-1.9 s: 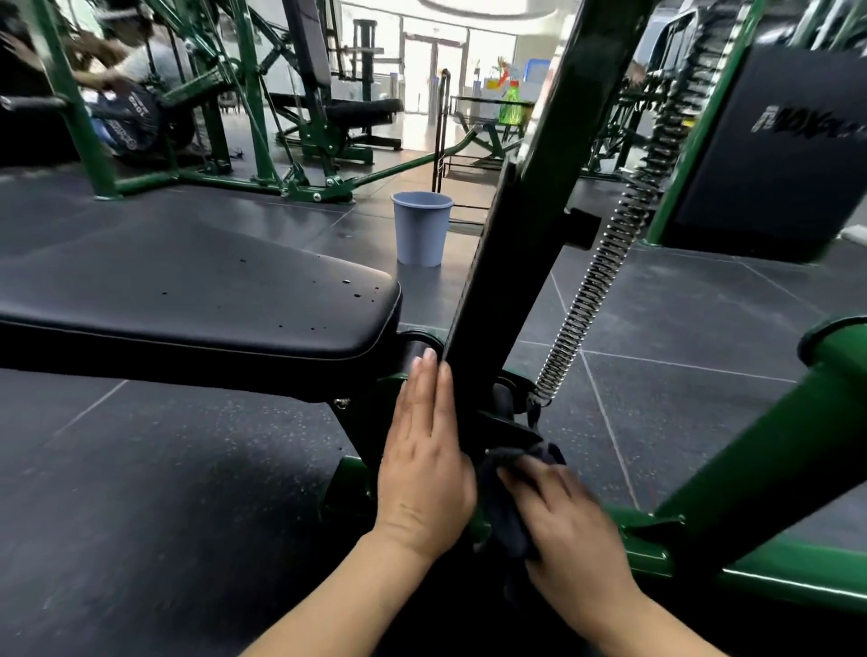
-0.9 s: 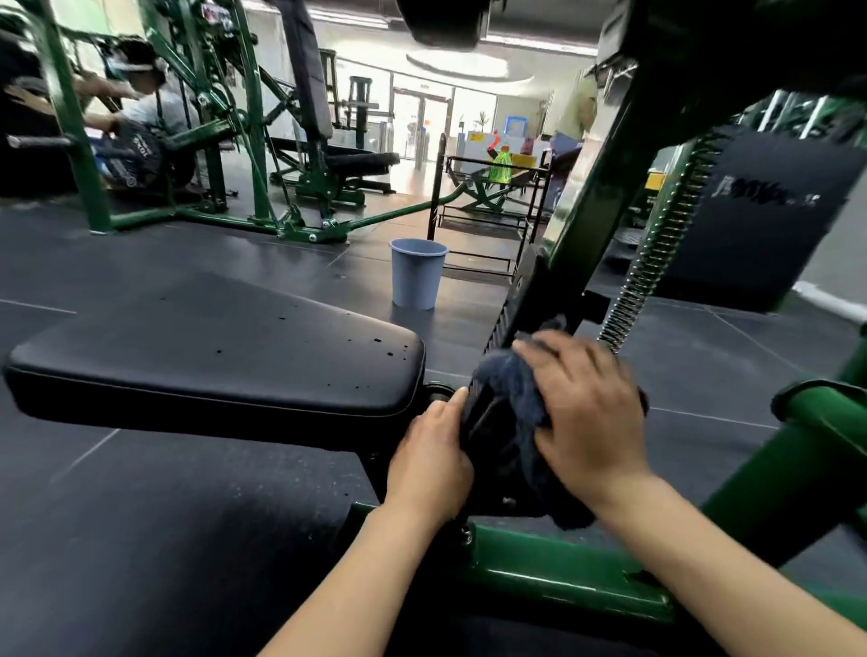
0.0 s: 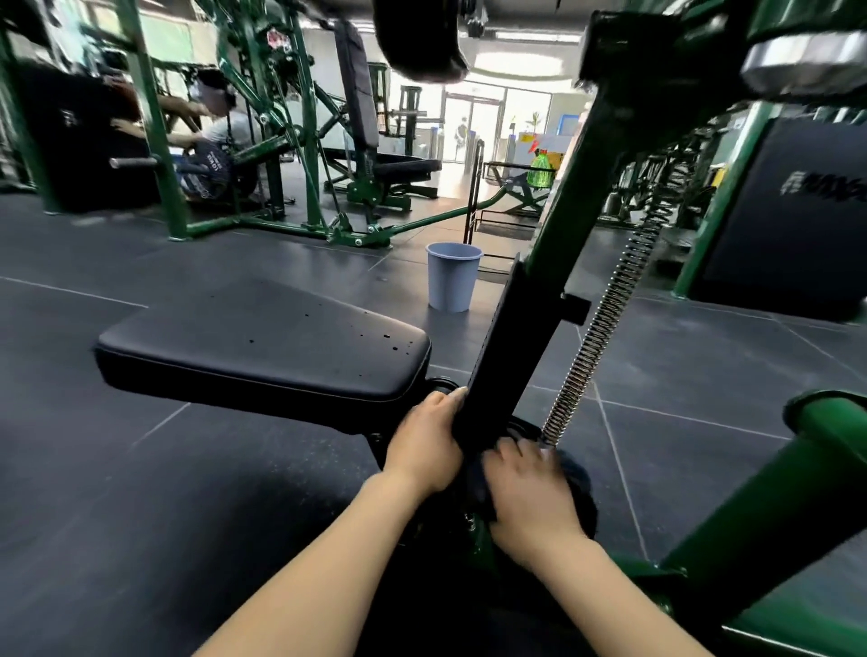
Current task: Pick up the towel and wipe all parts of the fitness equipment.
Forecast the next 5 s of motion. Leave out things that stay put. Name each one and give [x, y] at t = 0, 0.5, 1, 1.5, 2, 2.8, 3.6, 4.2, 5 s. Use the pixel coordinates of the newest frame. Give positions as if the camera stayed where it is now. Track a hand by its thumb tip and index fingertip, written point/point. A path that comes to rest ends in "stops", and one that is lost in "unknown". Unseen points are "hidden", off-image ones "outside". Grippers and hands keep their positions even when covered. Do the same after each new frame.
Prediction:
blue towel: [542, 485] [541, 319] [565, 249] [555, 279] [586, 285] [666, 322] [669, 318] [609, 418] [595, 388]
left hand: [450, 431]/[470, 385] [485, 300]/[498, 270] [524, 219]/[552, 231] [513, 210]/[557, 239] [548, 158]/[565, 237] [585, 223]/[595, 170] [609, 341]/[631, 340] [574, 415]/[583, 396] [567, 360]/[586, 354]
right hand: [499, 537]/[493, 484] [564, 309]/[602, 241] [596, 210]/[628, 133] [585, 234]/[598, 181] [622, 224]/[663, 187] [696, 230]/[755, 209] [665, 211]/[712, 214] [607, 337]/[657, 304] [591, 319]/[620, 261]

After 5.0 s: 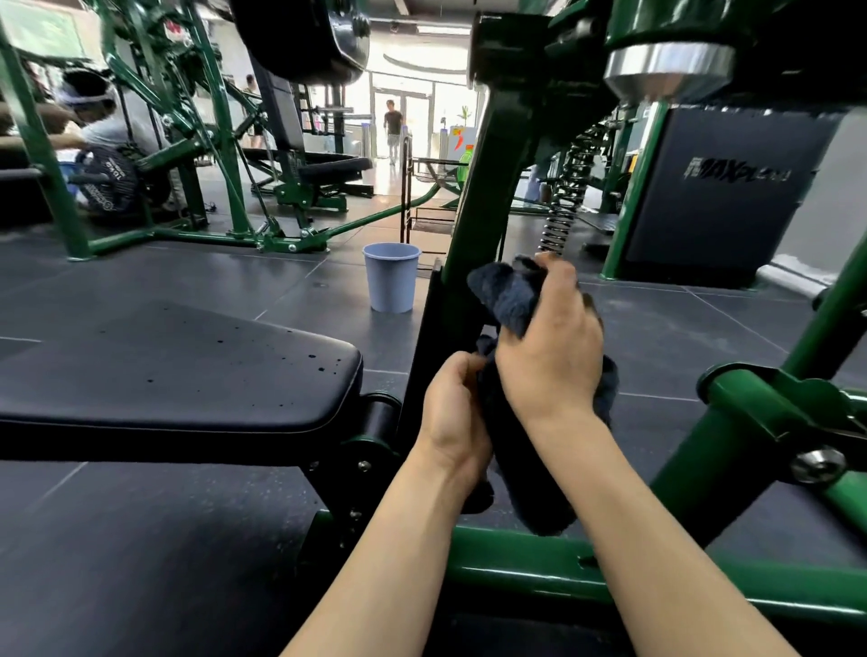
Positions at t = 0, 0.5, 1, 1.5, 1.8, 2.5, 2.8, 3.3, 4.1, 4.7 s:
blue towel: [522, 393] [511, 427] [492, 410] [485, 405] [544, 423] [517, 539] [515, 454] [512, 460] [402, 520] [279, 387]
left hand: [493, 367]/[510, 359] [469, 409]/[469, 404] [462, 428]/[453, 360] [459, 433]/[449, 367] [481, 430]/[489, 378] [480, 519]/[490, 515] [452, 495]/[463, 479] [452, 489]/[460, 470] [406, 563]/[410, 540] [270, 349]/[252, 309]
right hand: [512, 323]/[533, 263] [506, 400]/[499, 353] [498, 386]/[496, 345] [480, 380]/[489, 345] [562, 357]/[581, 319] [509, 483]/[494, 457] [513, 411]/[535, 378] [496, 451]/[501, 404] [376, 445]/[376, 433] [247, 356]/[340, 328]

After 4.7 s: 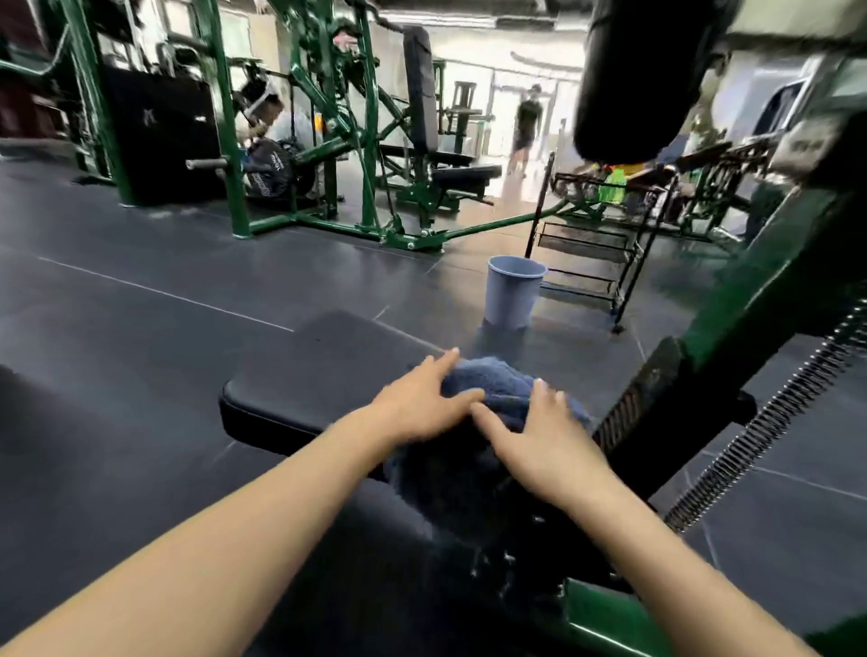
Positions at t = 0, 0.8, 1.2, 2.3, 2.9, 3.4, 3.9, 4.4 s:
blue towel: [481, 433] [468, 425] [432, 410] [400, 361] [346, 294] [419, 309] [466, 397] [453, 398]
left hand: [479, 396]/[453, 347] [380, 380]/[381, 339] [331, 347]/[341, 305] [328, 364]/[337, 333] [332, 274]/[334, 287] [406, 304]/[398, 346] [460, 394]/[497, 386] [412, 399]/[423, 422]
right hand: [468, 405]/[538, 382] [470, 425]/[489, 384] [401, 348]/[436, 330] [398, 387]/[419, 360] [337, 312]/[351, 318] [393, 324]/[428, 282] [453, 406]/[506, 437] [437, 392]/[480, 407]

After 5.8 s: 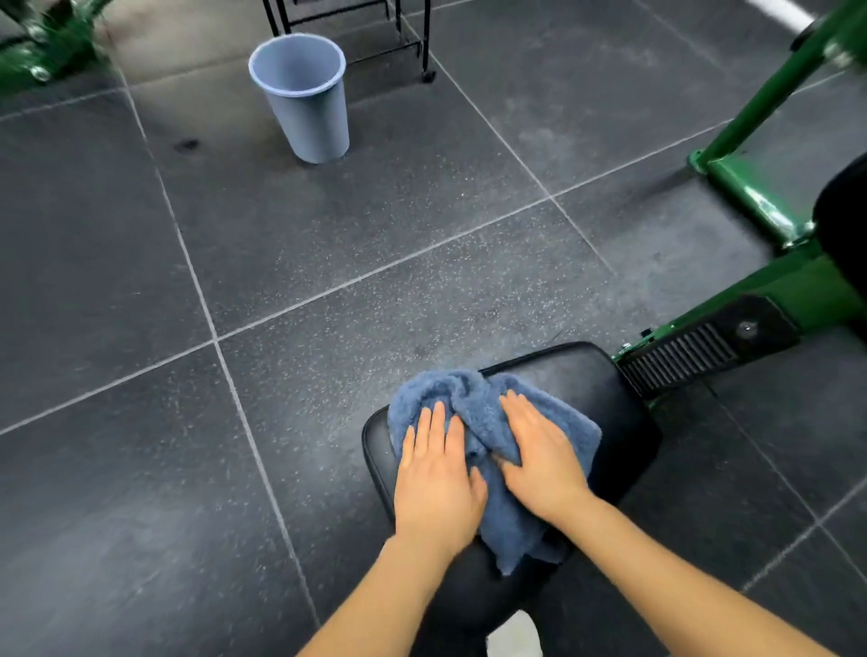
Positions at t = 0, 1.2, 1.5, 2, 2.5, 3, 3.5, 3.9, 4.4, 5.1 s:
blue towel: [488, 447] [445, 448] [473, 561] [541, 511] [558, 479] [483, 585] [422, 497] [439, 515] [424, 451] [482, 417]
left hand: [471, 479]/[456, 444] [420, 440]/[396, 388] [476, 617]/[427, 547] [543, 560]/[504, 494] [538, 489]/[513, 434] [467, 642]/[442, 584] [385, 465]/[387, 469] [405, 528]/[406, 518] [387, 392]/[381, 409] [454, 367]/[444, 389]
right hand: [491, 441]/[500, 391] [442, 435]/[456, 382] [492, 596]/[469, 521] [554, 538]/[551, 472] [573, 480]/[566, 428] [480, 626]/[468, 545] [410, 467]/[401, 418] [438, 533]/[423, 471] [422, 421]/[422, 395] [475, 390]/[482, 377]

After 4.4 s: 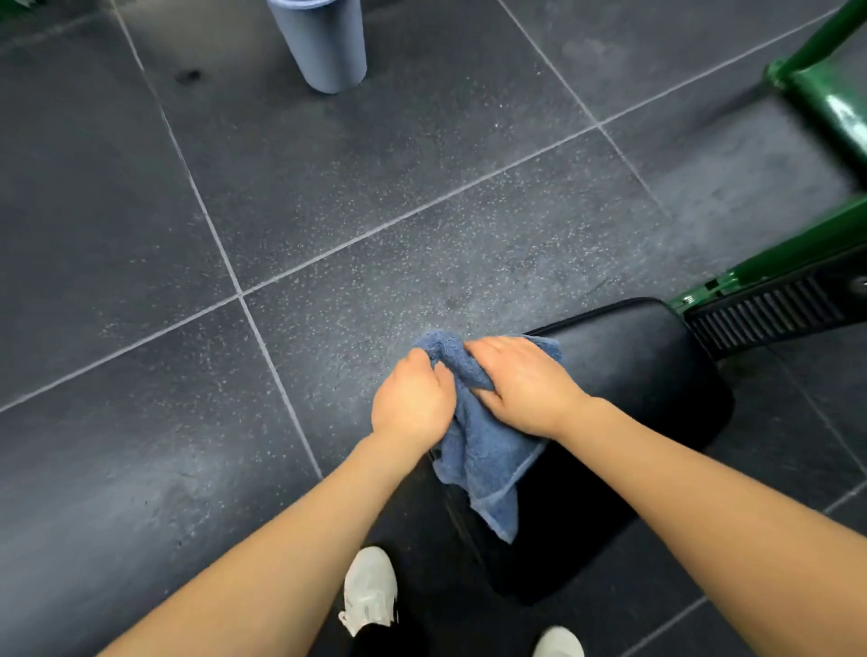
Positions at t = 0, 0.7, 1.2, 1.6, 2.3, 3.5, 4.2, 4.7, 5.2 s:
blue towel: [477, 420] [540, 384] [646, 349] [688, 386] [736, 469] [620, 551] [538, 620] [473, 484] [484, 548]
left hand: [435, 358]/[429, 375] [509, 329]/[498, 354] [638, 281]/[611, 289] [718, 345]/[691, 352] [768, 432]/[746, 427] [602, 495]/[620, 441] [464, 581]/[473, 530] [403, 541]/[405, 512] [458, 606]/[446, 605]
right hand: [474, 388]/[472, 359] [533, 355]/[536, 338] [651, 303]/[653, 300] [706, 368]/[705, 352] [775, 455]/[742, 454] [613, 532]/[647, 507] [550, 595]/[551, 586] [436, 515]/[467, 431] [484, 644]/[490, 535]

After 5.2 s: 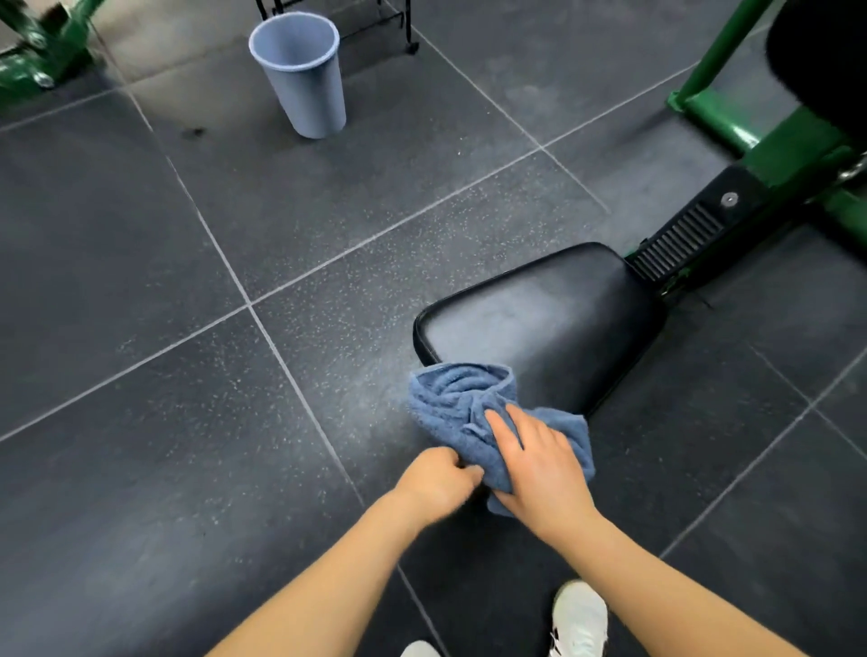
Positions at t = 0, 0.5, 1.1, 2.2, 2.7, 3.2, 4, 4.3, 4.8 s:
blue towel: [488, 427] [473, 371] [487, 363] [603, 281] [608, 330] [524, 428] outside hidden hidden
left hand: [473, 465]/[463, 477] [427, 363]/[412, 361] [445, 367]/[427, 324] [578, 256]/[572, 232] [585, 328]/[593, 295] [487, 426]/[494, 408] outside unknown
right hand: [497, 509]/[491, 417] [467, 367]/[467, 307] [473, 374]/[438, 341] [603, 258]/[582, 227] [602, 347]/[603, 308] [526, 447]/[512, 401] outside unknown

